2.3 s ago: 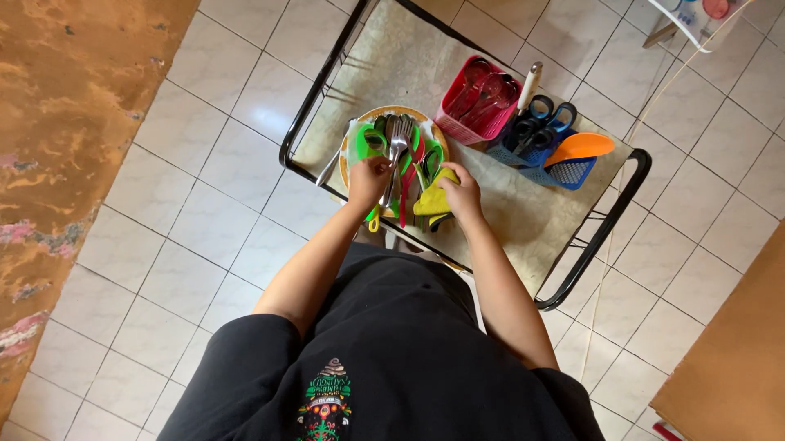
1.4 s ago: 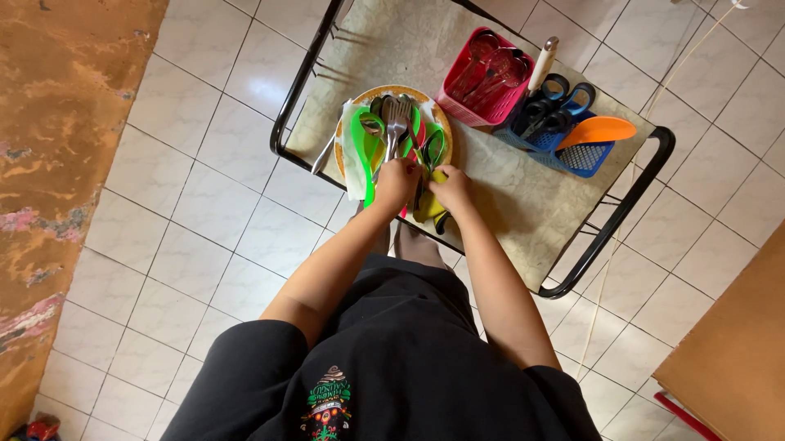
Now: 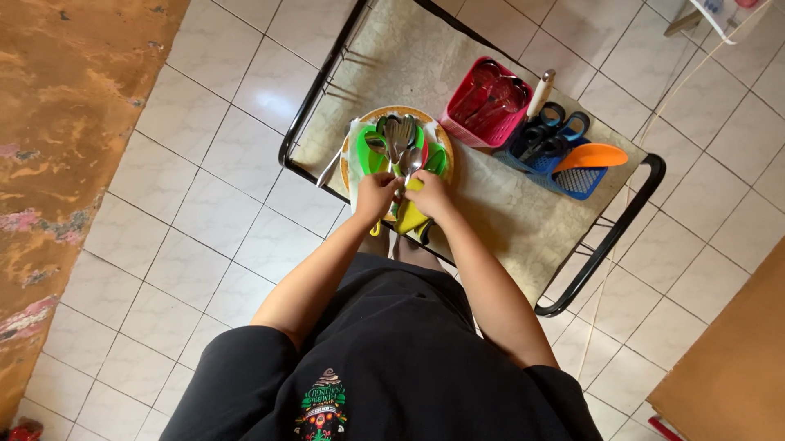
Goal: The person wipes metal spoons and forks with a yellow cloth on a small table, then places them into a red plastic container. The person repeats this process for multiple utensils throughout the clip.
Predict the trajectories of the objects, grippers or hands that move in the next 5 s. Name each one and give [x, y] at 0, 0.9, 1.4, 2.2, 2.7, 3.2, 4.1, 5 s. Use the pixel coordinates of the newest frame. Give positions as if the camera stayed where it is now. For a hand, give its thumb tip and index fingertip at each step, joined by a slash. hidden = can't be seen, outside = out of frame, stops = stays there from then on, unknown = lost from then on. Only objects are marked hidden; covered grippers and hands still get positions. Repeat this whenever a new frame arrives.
yellow cloth: [413, 211] [391, 208] [401, 205] [433, 209] [433, 206] [438, 164] [458, 155] [451, 164]
metal spoon: hidden hidden hidden [413, 197] [412, 176] [431, 156] [434, 162] [433, 169]
left hand: [403, 179]/[400, 179] [378, 179]/[376, 178] [376, 174]/[373, 165] [424, 191]/[418, 191] [406, 186]/[405, 187] [422, 170]/[427, 163] [426, 177]/[431, 173] [434, 175]/[439, 171]
right hand: [404, 194]/[409, 179] [385, 190]/[389, 179] [393, 188]/[402, 175] [432, 189]/[438, 179] [439, 188]/[447, 183] [438, 166]/[438, 154] [458, 155]/[458, 149] [448, 159]/[449, 148]

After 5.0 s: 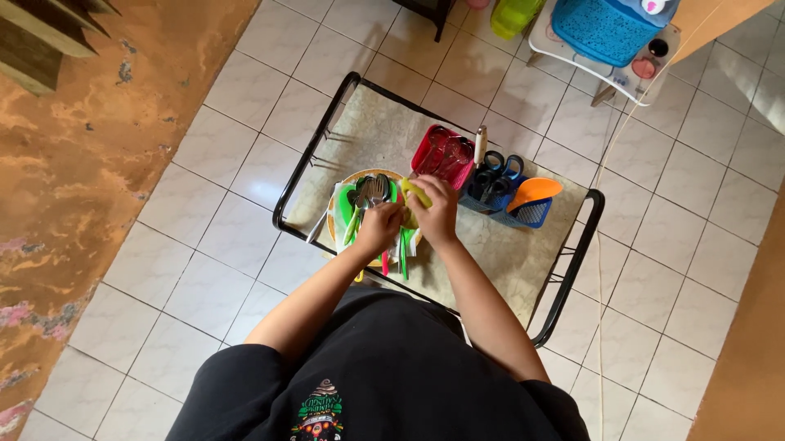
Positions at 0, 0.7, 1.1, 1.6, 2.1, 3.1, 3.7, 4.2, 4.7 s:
yellow cloth: [415, 196] [412, 201] [434, 197] [424, 198] [431, 200] [414, 223] [401, 232] [418, 240] [445, 206]
metal spoon: [402, 206] [402, 206] [408, 214] [408, 190] [410, 203] [405, 176] [396, 176] [391, 168] [433, 183]
left hand: [404, 211]/[408, 208] [400, 210]/[402, 207] [407, 218]/[411, 215] [408, 203]/[408, 200] [412, 213]/[411, 212] [415, 178]/[413, 179] [401, 174]/[404, 177] [391, 157]/[393, 160] [443, 171]/[439, 166]
right hand: [411, 193]/[411, 183] [405, 201]/[404, 191] [433, 178]/[435, 170] [411, 191]/[434, 169] [422, 182]/[438, 175] [399, 202]/[401, 201] [394, 213]/[391, 210] [411, 233]/[416, 205] [437, 191]/[456, 155]

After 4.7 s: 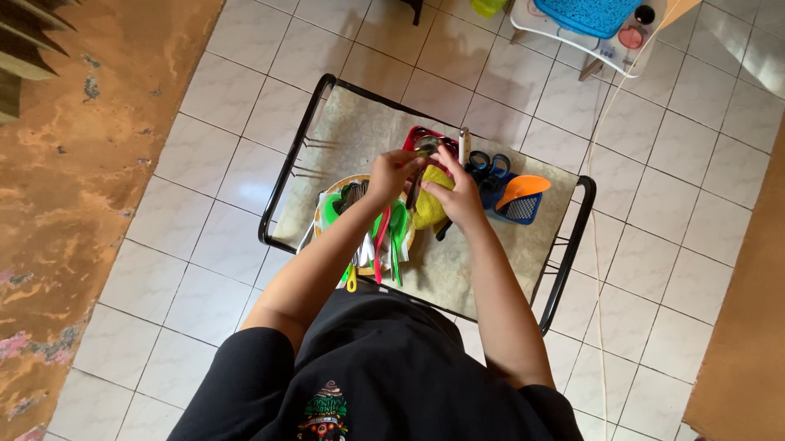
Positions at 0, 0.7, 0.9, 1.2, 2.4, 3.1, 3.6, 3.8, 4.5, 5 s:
yellow cloth: [430, 200] [435, 167] [431, 165] [428, 165] [424, 161] [430, 167] [420, 203] [412, 219] [401, 239] [399, 203]
metal spoon: [417, 175] [424, 140] hidden hidden hidden hidden hidden hidden hidden hidden
metal spoon: hidden hidden hidden hidden hidden hidden hidden hidden [364, 223] [385, 226]
left hand: [426, 162]/[422, 157] [423, 139]/[420, 134] [424, 140]/[414, 144] [425, 143]/[416, 145] [422, 139]/[420, 137] [395, 145]/[397, 139] [388, 210]/[388, 209] [388, 226]/[386, 227] [377, 233]/[376, 237] [387, 226]/[380, 210]
right hand: [421, 186]/[438, 146] [424, 152]/[439, 123] [418, 150]/[432, 127] [420, 149]/[430, 127] [417, 143]/[431, 131] [423, 146]/[437, 139] [414, 182]/[426, 173] [407, 200]/[418, 191] [394, 221]/[403, 212] [394, 201]/[394, 188]

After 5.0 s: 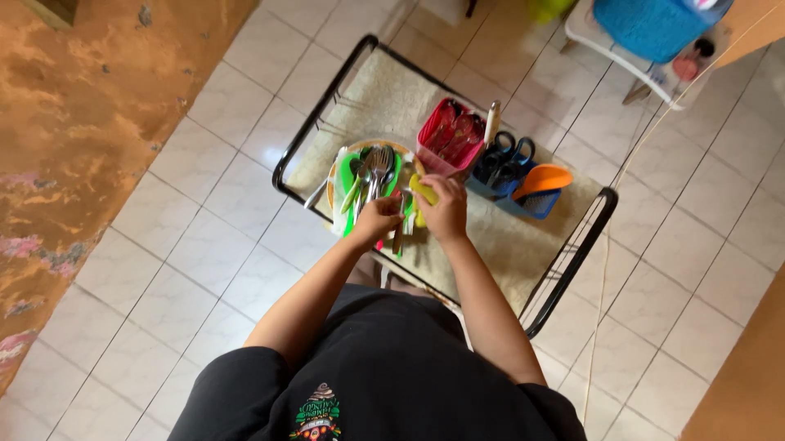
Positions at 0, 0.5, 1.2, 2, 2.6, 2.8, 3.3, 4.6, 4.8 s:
yellow cloth: [421, 197] [409, 196] [401, 194] [406, 186] [433, 186] [415, 194] [419, 184] [424, 182] [417, 182]
metal spoon: [402, 217] [401, 196] [399, 195] [399, 193] [399, 190] [405, 182] [406, 190] stops
left hand: [403, 218]/[400, 201] [401, 192]/[402, 200] [404, 208]/[402, 206] [403, 200]/[400, 201] [400, 194]/[396, 192] [408, 193]/[406, 189] [407, 198]/[408, 194] stops
right hand: [417, 195]/[420, 182] [405, 199]/[404, 189] [407, 197]/[399, 193] [408, 192]/[399, 186] [432, 171]/[435, 164] [410, 180]/[412, 172] [423, 176]/[418, 168] [421, 162]/[423, 158] [413, 171]/[415, 164]

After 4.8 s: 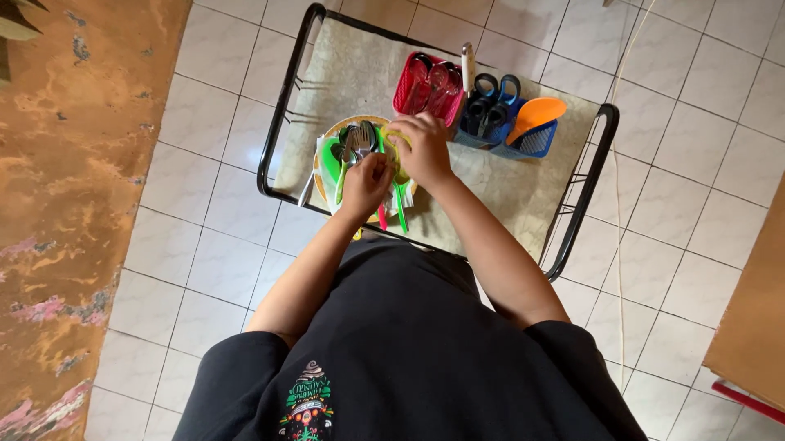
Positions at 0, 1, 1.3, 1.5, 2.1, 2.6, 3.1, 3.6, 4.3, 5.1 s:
yellow cloth: [395, 148] [393, 147] [394, 135] [394, 132] [410, 157] [400, 169] [403, 189] [414, 196] [438, 127] [447, 105]
metal spoon: [386, 164] [379, 152] [385, 165] [385, 160] [388, 140] [385, 136] [389, 144] [395, 136] [423, 106] [436, 79]
left hand: [395, 168]/[387, 165] [382, 153]/[389, 163] [389, 161]/[392, 167] [392, 160]/[393, 170] [386, 134]/[392, 136] [394, 133]/[395, 132] [394, 143]/[395, 150] [397, 134]/[399, 143] [431, 98]/[428, 100] [439, 79]/[438, 76]
right hand: [388, 138]/[388, 130] [390, 140]/[389, 129] [400, 137]/[390, 136] [403, 131]/[393, 132] [415, 129]/[417, 122] [374, 152]/[379, 142] [397, 173]/[392, 166] [407, 182]/[406, 176] [424, 106]/[448, 70] [431, 85]/[451, 61]

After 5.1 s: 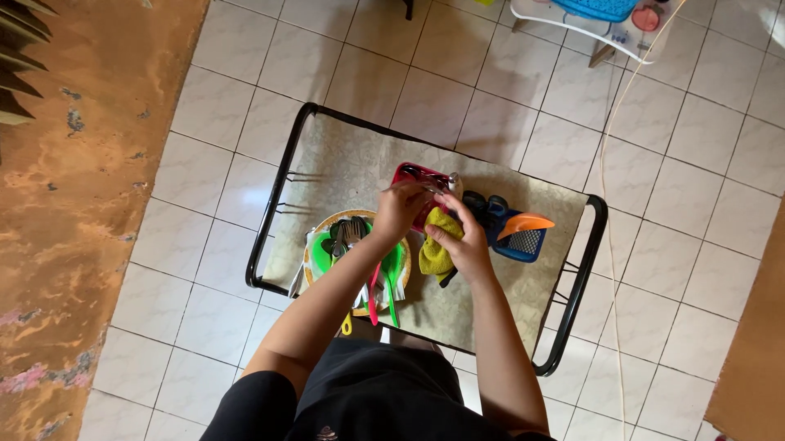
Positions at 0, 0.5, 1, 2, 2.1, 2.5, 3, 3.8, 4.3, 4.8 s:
yellow cloth: [437, 244] [437, 236] [436, 231] [420, 271] [414, 277] [400, 291] [397, 295] [382, 263] [375, 281] [373, 270]
metal spoon: hidden hidden hidden hidden hidden [372, 302] [377, 292] [376, 271] [372, 268] [369, 266]
left hand: [429, 196]/[428, 191] [425, 203]/[426, 200] [419, 196]/[425, 197] [381, 252]/[380, 251] [379, 264]/[380, 264] [381, 277]/[375, 284] [374, 276]/[373, 276] [382, 280]/[382, 277] [376, 278]/[376, 278] [374, 281]/[374, 283]
right hand: [421, 227]/[441, 194] [421, 220]/[443, 197] [427, 216]/[450, 192] [414, 259]/[424, 237] [408, 266]/[420, 248] [395, 280]/[407, 266] [387, 285]/[396, 270] [382, 262]/[380, 259] [370, 282]/[367, 276] [375, 271]/[367, 268]

